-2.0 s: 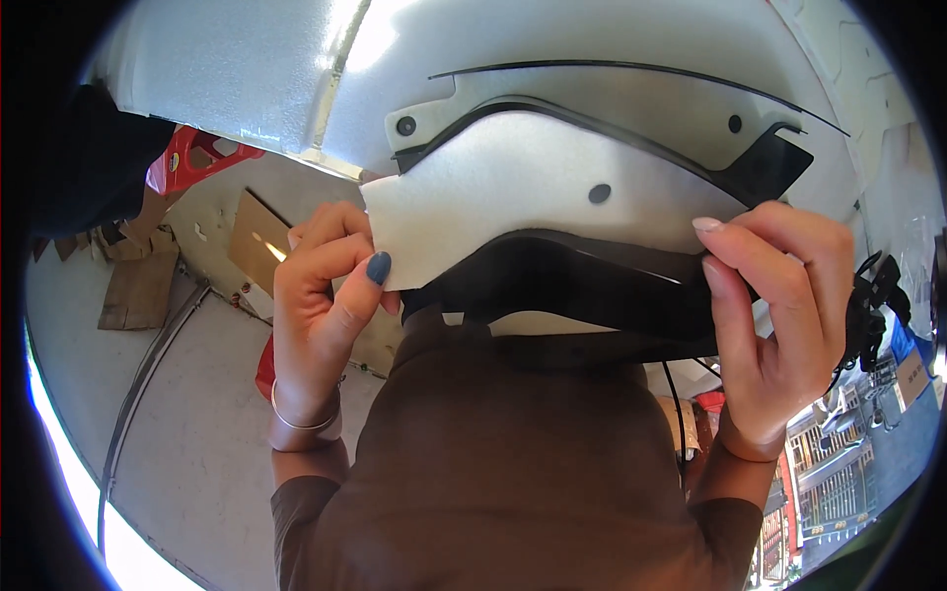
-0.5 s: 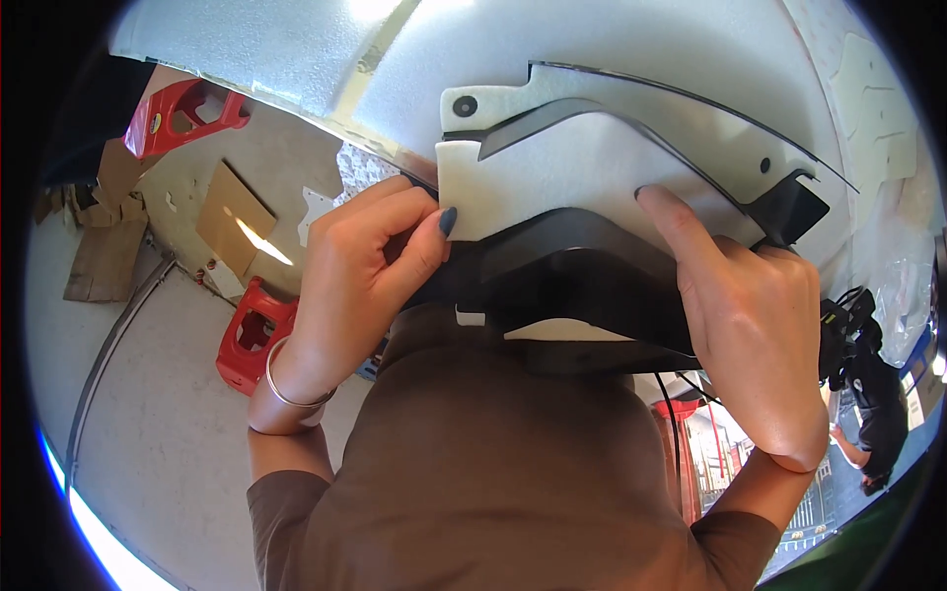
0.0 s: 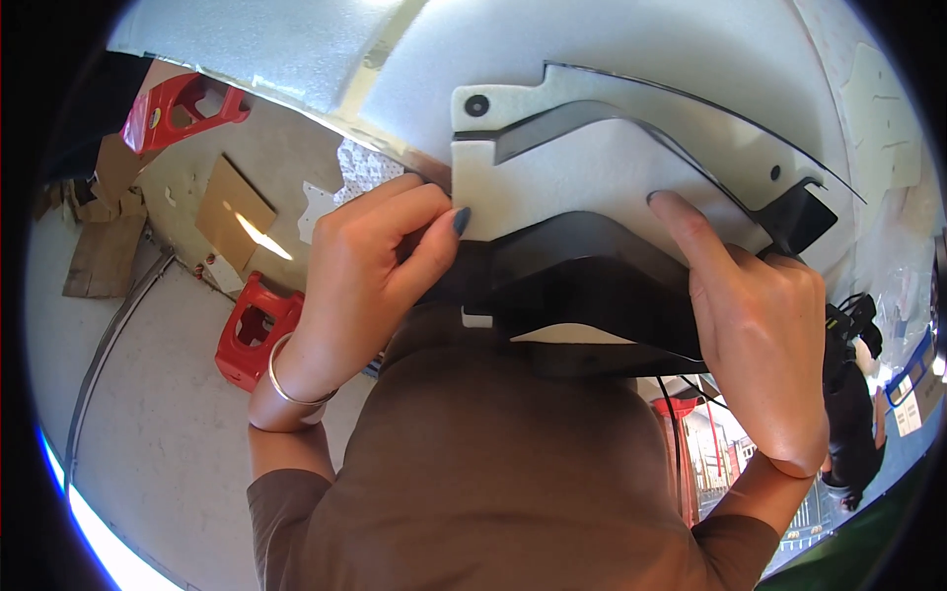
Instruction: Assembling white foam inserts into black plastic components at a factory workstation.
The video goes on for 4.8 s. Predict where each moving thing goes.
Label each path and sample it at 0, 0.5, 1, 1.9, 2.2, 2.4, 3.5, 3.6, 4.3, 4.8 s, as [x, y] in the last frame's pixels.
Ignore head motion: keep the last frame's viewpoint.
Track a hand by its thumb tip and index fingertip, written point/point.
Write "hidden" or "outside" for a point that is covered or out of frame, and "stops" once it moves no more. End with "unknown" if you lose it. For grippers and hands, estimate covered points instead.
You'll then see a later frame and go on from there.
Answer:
white foam insert with one hole: [607, 170] [600, 171] [601, 168] [600, 168] [598, 168] [601, 169] [647, 186] [647, 186] [603, 162] [593, 163]
left hand: [448, 221]/[438, 231] [454, 222]/[437, 230] [455, 223]/[439, 230] [453, 220]/[437, 228] [457, 218]/[435, 228] [463, 219]/[439, 224] [608, 410]/[600, 244] [590, 375]/[595, 243] [682, 390]/[708, 263] [684, 371]/[693, 253]
right hand: [718, 273]/[672, 217] [713, 266]/[671, 211] [713, 263]/[673, 210] [712, 264]/[672, 211] [712, 263]/[672, 210] [713, 262]/[672, 210] [819, 365]/[809, 325] [828, 370]/[819, 329] [757, 316]/[748, 255] [745, 312]/[733, 243]

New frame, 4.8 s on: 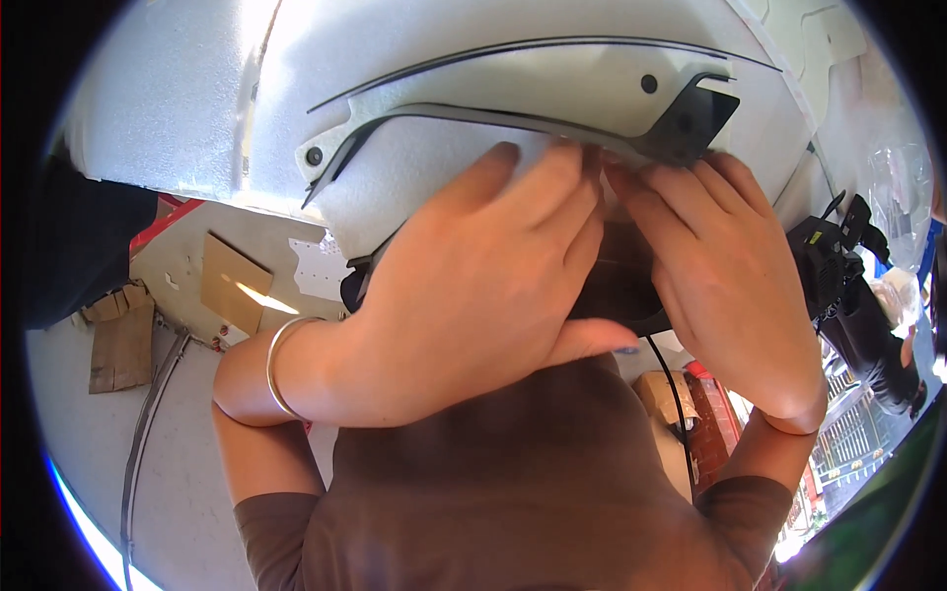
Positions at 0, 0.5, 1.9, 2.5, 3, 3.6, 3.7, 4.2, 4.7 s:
white foam insert with one hole: [444, 155] [555, 165] [470, 161] [447, 147] [444, 127] [426, 174] [434, 151] [389, 205] [469, 155]
left hand: [608, 335]/[579, 204] [552, 329]/[516, 190] [520, 352]/[506, 218] [492, 336]/[448, 184] [392, 299]/[375, 236] [382, 273]/[388, 237] [374, 272]/[377, 239] [371, 255]/[360, 242] [365, 288]/[349, 268]
right hand: [677, 250]/[627, 176] [624, 283]/[641, 177] [570, 281]/[559, 194] [470, 319]/[476, 177] [391, 300]/[388, 191] [454, 206]/[421, 173] [439, 219]/[414, 172] [378, 277]/[366, 200] [606, 245]/[587, 189]

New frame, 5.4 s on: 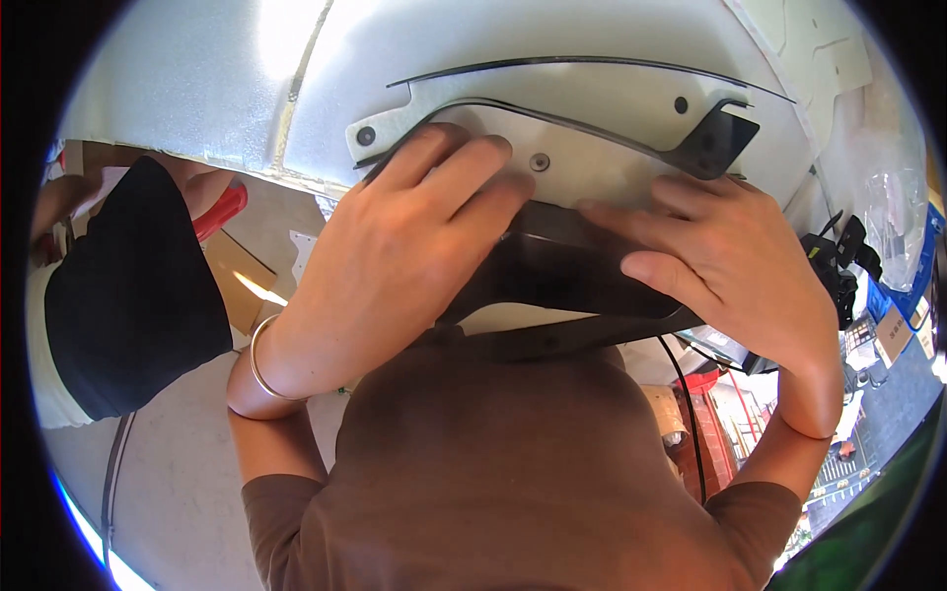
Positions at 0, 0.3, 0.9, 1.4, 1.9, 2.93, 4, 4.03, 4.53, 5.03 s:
black ribbed plastic component: [555, 239] [555, 239] [559, 241] [487, 213] [562, 191] [548, 139] [567, 145] [568, 142] [537, 140] [563, 183]
white foam insert with one hole: [525, 152] [562, 163] [542, 168] [517, 159] [546, 136] [542, 79] [608, 111] [610, 108] [565, 92] [574, 183]
white foam insert with two holes: hidden hidden hidden hidden hidden hidden [901, 363] [902, 360] [908, 381] hidden
left hand: [484, 249]/[534, 184] [503, 265]/[576, 188] [495, 251]/[549, 202] [673, 289]/[686, 204] [574, 134]/[618, 117] unknown
right hand: [630, 263]/[609, 205] [624, 258]/[605, 195] [759, 250]/[733, 212] [806, 217]/[789, 184] [889, 211]/[877, 183] outside unknown

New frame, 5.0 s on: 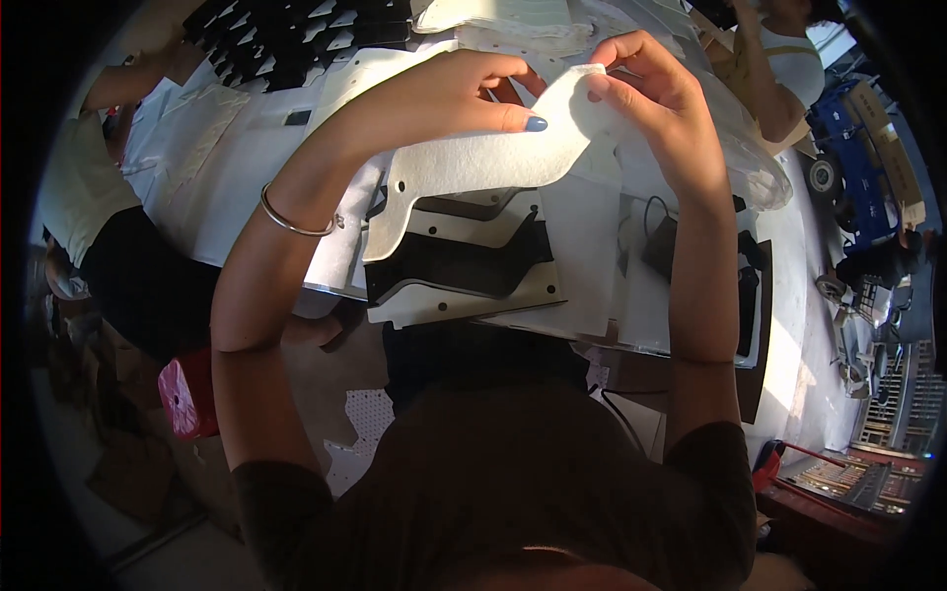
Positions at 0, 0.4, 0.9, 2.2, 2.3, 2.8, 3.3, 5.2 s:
white foam insert with two holes: [481, 160] [395, 150] [384, 185] [386, 267] [377, 264] [423, 286] [447, 310] [437, 305]
left hand: [526, 113]/[534, 99] [424, 120]/[405, 130] [419, 158]/[406, 166] [296, 285]/[278, 261] [360, 273]/[345, 239] [459, 287]/[448, 274] [460, 309]/[457, 294] [450, 314]/[437, 291]
right hand: [597, 84]/[596, 72] [582, 184]/[569, 175] [527, 277]/[521, 272] [591, 215]/[592, 205] [568, 224]/[567, 218] [572, 232]/[571, 210] [542, 267]/[553, 266] [536, 285]/[547, 275]

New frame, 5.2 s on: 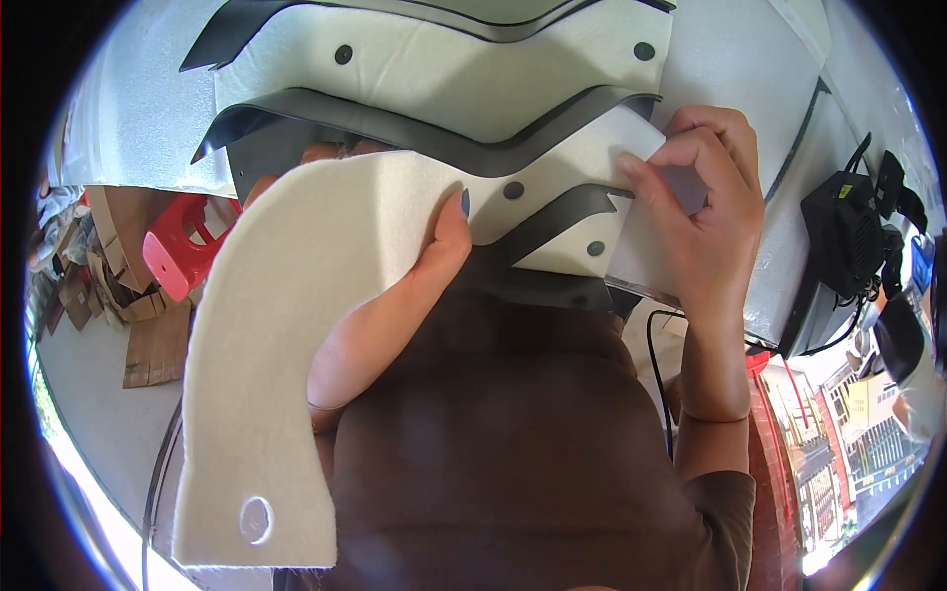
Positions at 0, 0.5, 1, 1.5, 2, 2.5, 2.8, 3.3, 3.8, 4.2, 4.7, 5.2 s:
black ribbed plastic component: [444, 145] [444, 145] [444, 145] [444, 145] [444, 145] [444, 145] [444, 145] [444, 145] [366, 93] [334, 88] [351, 94] [350, 91]
white foam insert with one hole: [414, 62] [414, 62] [414, 62] [414, 62] [414, 62] [414, 62] [414, 62] [414, 62] [414, 62] [414, 62] [414, 62] [391, 25]
white foam insert with two holes: [392, 207] [386, 197] [411, 201] [356, 170] [291, 170] [298, 160] [301, 162] [307, 149] [329, 139] [286, 147] [363, 146] [347, 136]
left hand: [424, 211]/[392, 170] [422, 203]/[404, 178] [439, 206]/[422, 184] [431, 235]/[399, 215] [267, 250]/[231, 212] [245, 200]/[232, 204] [258, 197]/[245, 205] [260, 197]/[244, 199] [254, 196]/[233, 202] [286, 283]/[279, 192] [356, 230]/[336, 146] [292, 223]/[283, 187]
right hand: [622, 167]/[655, 165] [641, 143]/[697, 124] [606, 218]/[617, 179] [551, 234]/[549, 194] [386, 143]/[345, 111] [374, 130]/[324, 129] [353, 121]/[308, 125] [381, 119]/[344, 112] [392, 106]/[349, 92] [362, 136]/[319, 93] [384, 292]/[397, 178] [399, 273]/[402, 209]

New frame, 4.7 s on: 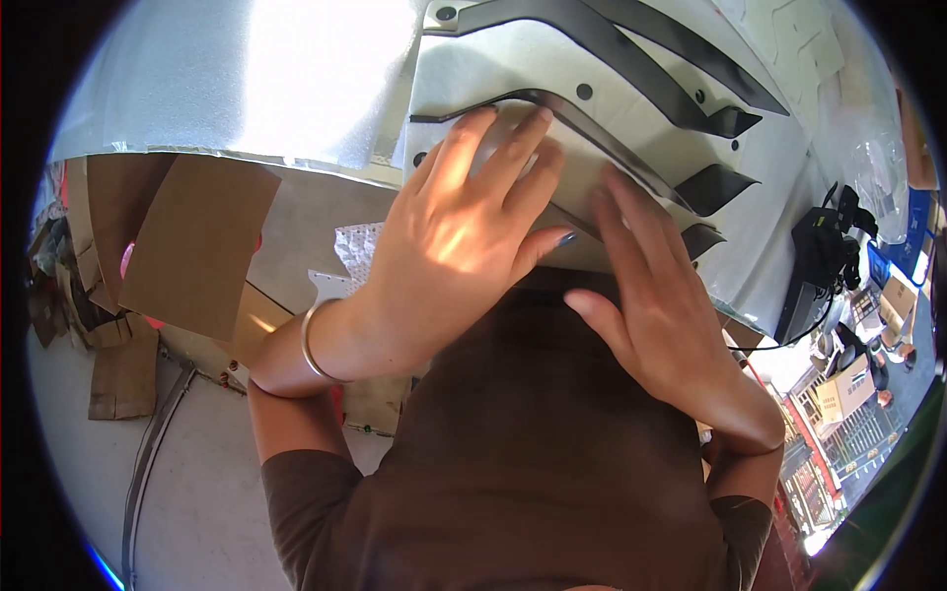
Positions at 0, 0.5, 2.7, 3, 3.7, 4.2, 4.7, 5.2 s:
white foam insert with two holes: [577, 165] [549, 152] hidden hidden hidden hidden hidden hidden
white curved foam insert: hidden hidden hidden hidden [805, 17] outside [779, 1] hidden
left hand: [539, 235]/[558, 158] [423, 225]/[450, 183] outside outside [496, 37]/[507, 41] [704, 11]/outside [697, 24]/outside [757, 16]/outside
right hand: [574, 289]/[603, 197] [591, 273]/[600, 222] unknown

